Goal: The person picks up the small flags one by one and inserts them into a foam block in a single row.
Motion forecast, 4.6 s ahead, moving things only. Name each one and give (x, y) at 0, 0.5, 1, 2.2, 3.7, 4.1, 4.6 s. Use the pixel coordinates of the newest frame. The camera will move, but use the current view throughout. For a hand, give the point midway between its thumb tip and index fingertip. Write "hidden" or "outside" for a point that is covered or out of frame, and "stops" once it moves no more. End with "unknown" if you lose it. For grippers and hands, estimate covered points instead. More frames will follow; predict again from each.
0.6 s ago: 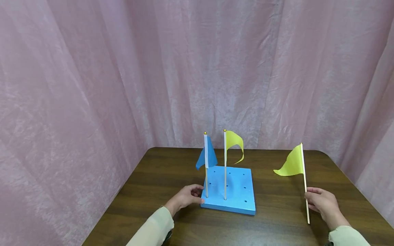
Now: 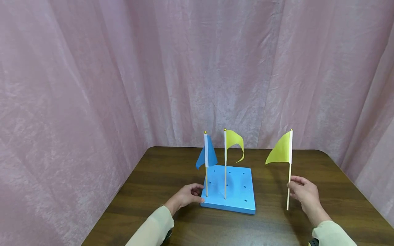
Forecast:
yellow pennant flag on a wooden stick: (285, 154) (277, 147) (270, 144) (252, 147) (245, 156) stops
right hand: (286, 181) (275, 176) (268, 173) (251, 176) (245, 183) stops

